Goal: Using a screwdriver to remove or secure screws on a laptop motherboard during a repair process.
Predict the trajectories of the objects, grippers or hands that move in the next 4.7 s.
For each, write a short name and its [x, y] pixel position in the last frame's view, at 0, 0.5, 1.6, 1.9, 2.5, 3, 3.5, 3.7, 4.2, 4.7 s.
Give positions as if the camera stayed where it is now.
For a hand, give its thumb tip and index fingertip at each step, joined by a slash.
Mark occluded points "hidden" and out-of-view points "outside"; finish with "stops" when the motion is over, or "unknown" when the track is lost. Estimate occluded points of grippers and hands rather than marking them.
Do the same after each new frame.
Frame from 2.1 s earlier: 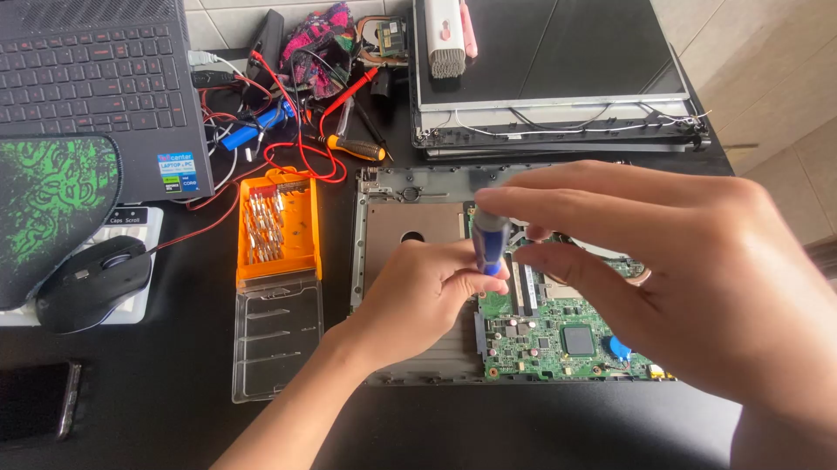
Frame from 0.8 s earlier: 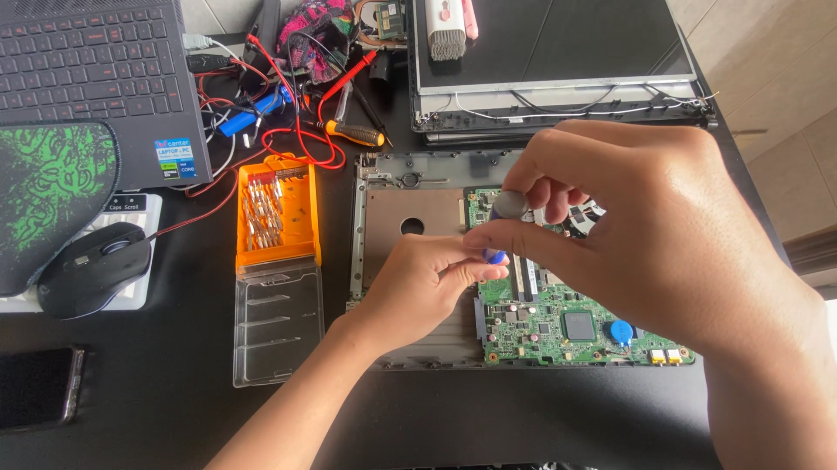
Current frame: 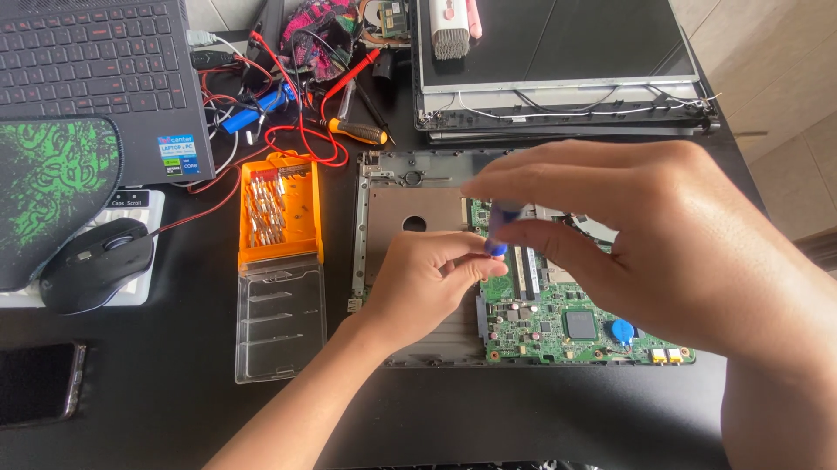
left hand: [501, 268]/[504, 263] [497, 270]/[507, 261] [504, 272]/[506, 265] [511, 278]/[499, 275] [497, 266]/[491, 271] [495, 270]/[509, 267] [505, 275]/[492, 279] [496, 265]/[509, 263] [503, 273]/[493, 277] [502, 268]/[506, 269]
right hand: [511, 233]/[469, 189] [528, 227]/[475, 191] [509, 246]/[473, 191] [508, 237]/[484, 210] [508, 240]/[468, 193] [531, 223]/[475, 194] [508, 238]/[468, 199] [534, 224]/[474, 193] [510, 241]/[471, 197] [530, 223]/[476, 190]

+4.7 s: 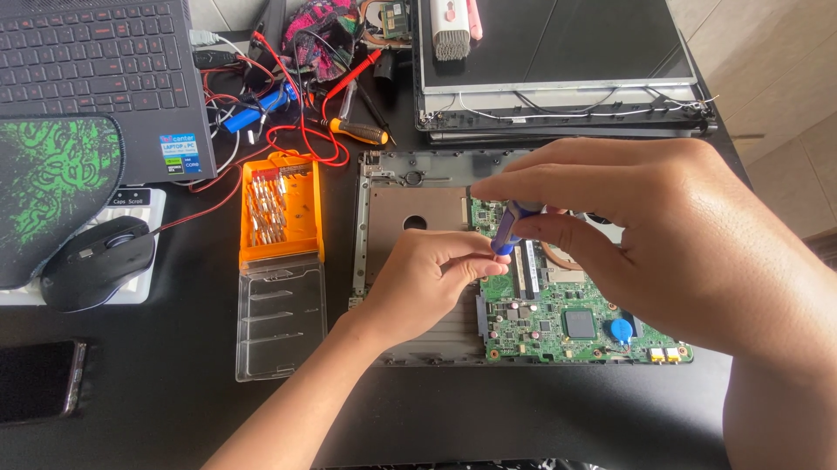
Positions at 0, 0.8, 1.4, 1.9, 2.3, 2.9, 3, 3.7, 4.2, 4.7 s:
blue and silver precision screwdriver: [511, 226] [503, 230] [474, 251] [477, 251] [481, 249] [498, 228] [505, 218] [537, 156] [525, 139] [536, 155]
left hand: [502, 266]/[506, 267] [495, 276]/[490, 284] [466, 296]/[462, 303] [464, 298]/[462, 303] [465, 301]/[469, 299] [476, 286]/[481, 276] [489, 273]/[486, 274] [526, 211]/[492, 223] [520, 188]/[473, 186] [525, 209]/[491, 215]
right hand: [530, 221]/[477, 187] [509, 224]/[492, 196] [483, 253]/[447, 222] [491, 254]/[454, 223] [499, 253]/[467, 220] [496, 229]/[488, 196] [485, 221]/[499, 185] [502, 149]/[542, 123] [512, 125]/[511, 95] [505, 141]/[538, 125]

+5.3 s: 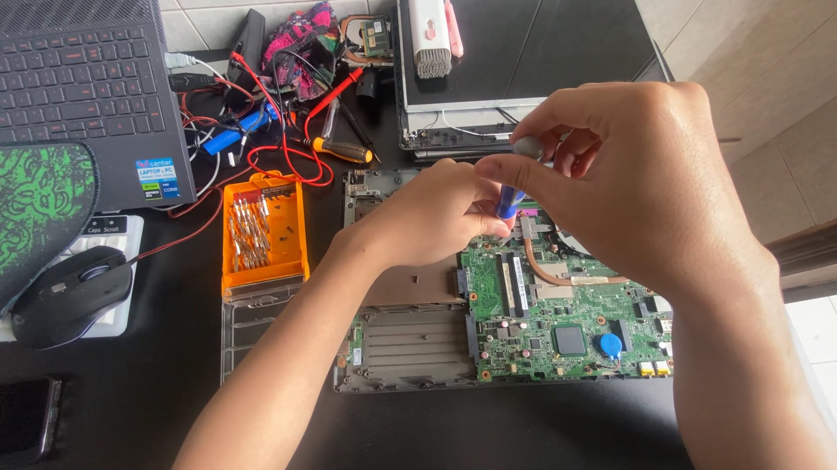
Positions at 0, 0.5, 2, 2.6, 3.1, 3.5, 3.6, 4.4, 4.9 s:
left hand: [508, 232]/[477, 238] [510, 233]/[467, 236] [516, 249]/[484, 239] [507, 245]/[466, 240] [506, 248]/[460, 236] [505, 246]/[489, 239] [509, 249]/[477, 238] [510, 247]/[477, 233] [505, 243]/[463, 227]
right hand: [489, 167]/[518, 164] [498, 173]/[518, 162] [503, 178]/[492, 149] [502, 182]/[494, 148] [512, 171]/[487, 149] [496, 181]/[487, 150] [496, 175]/[487, 151] [502, 177]/[488, 151] [508, 177]/[490, 141]

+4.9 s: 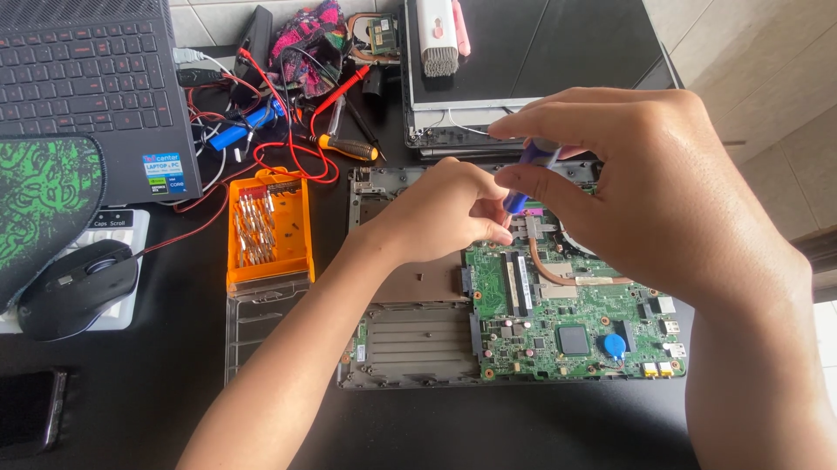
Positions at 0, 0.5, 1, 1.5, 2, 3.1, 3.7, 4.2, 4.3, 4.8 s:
blue and silver precision screwdriver: [527, 178] [524, 177] [537, 188] [523, 177] [532, 179] [503, 194] [450, 250] [456, 252] [456, 251] [466, 228]
left hand: [510, 242]/[468, 226] [509, 245]/[495, 238] [516, 251]/[492, 241] [514, 246]/[493, 240] [517, 245]/[508, 239] [487, 279]/[468, 283] [456, 311]/[446, 315] [458, 308]/[448, 316] [456, 308]/[447, 319] [459, 307]/[450, 313]
right hand: [516, 175]/[499, 139] [519, 169]/[499, 140] [508, 176]/[498, 136] [527, 176]/[500, 141] [516, 184]/[503, 138] [484, 213]/[481, 146] [431, 264]/[412, 201] [441, 266]/[418, 200] [443, 265]/[417, 200] [448, 240]/[439, 176]

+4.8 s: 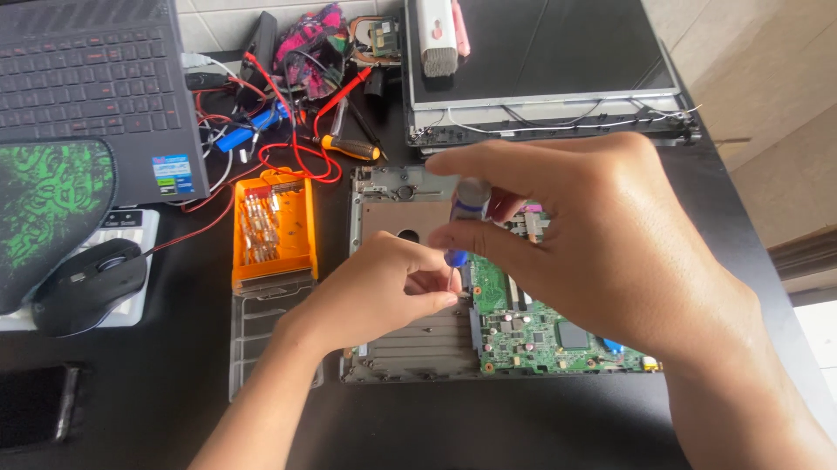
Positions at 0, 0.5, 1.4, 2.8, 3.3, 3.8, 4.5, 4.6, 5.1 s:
blue and silver precision screwdriver: [464, 223] [510, 108] [493, 144] [492, 145] [470, 136] [486, 142] [481, 133] stops
left hand: [460, 302]/[451, 308] [491, 191]/[487, 201] [485, 196]/[473, 211] [488, 216]/[457, 198] [477, 207]/[464, 200] [476, 202]/[480, 206] [484, 213]/[457, 200] [485, 217]/[455, 203] [469, 201]/[470, 207]
right hand: [445, 233]/[436, 172] [466, 105]/[501, 53] [438, 126]/[537, 138] [477, 131]/[444, 94] [458, 135]/[435, 74] [456, 142]/[435, 83] [463, 135]/[446, 77] [469, 136]/[447, 86] [476, 134]/[440, 89]

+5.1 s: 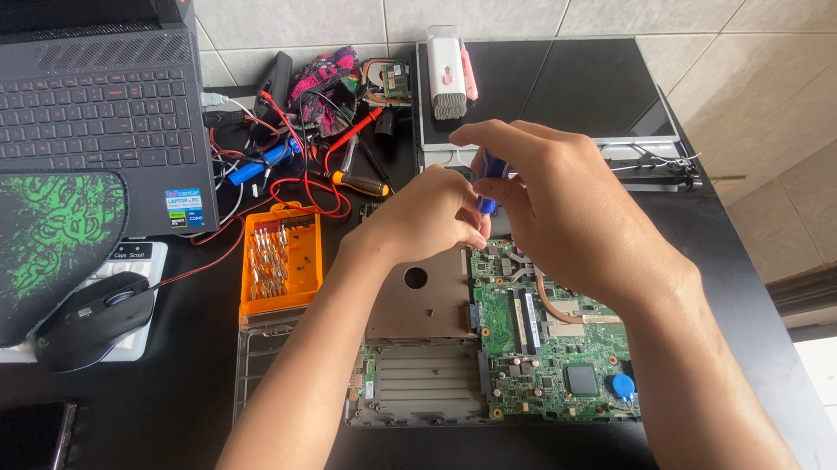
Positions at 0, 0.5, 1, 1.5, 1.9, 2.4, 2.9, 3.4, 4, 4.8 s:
blue and silver precision screwdriver: [492, 178] [472, 187] [472, 185] [542, 156] [533, 168] [533, 172] [538, 176] [540, 181] [546, 179] [549, 173]
left hand: [477, 241]/[478, 247] [453, 239]/[455, 250] [444, 239]/[446, 253] [517, 226]/[503, 241] [524, 231]/[522, 240] [520, 234]/[516, 243] [520, 235]/[517, 243] [526, 241]/[510, 242] [532, 242]/[493, 233] [531, 245]/[501, 239]
right hand: [488, 184]/[454, 140] [467, 193]/[435, 147] [469, 188]/[436, 149] [504, 160]/[518, 111] [496, 171]/[514, 135] [501, 167]/[564, 184] [527, 192]/[507, 149] [520, 184]/[498, 146] [512, 175]/[501, 143] [517, 163]/[502, 117]

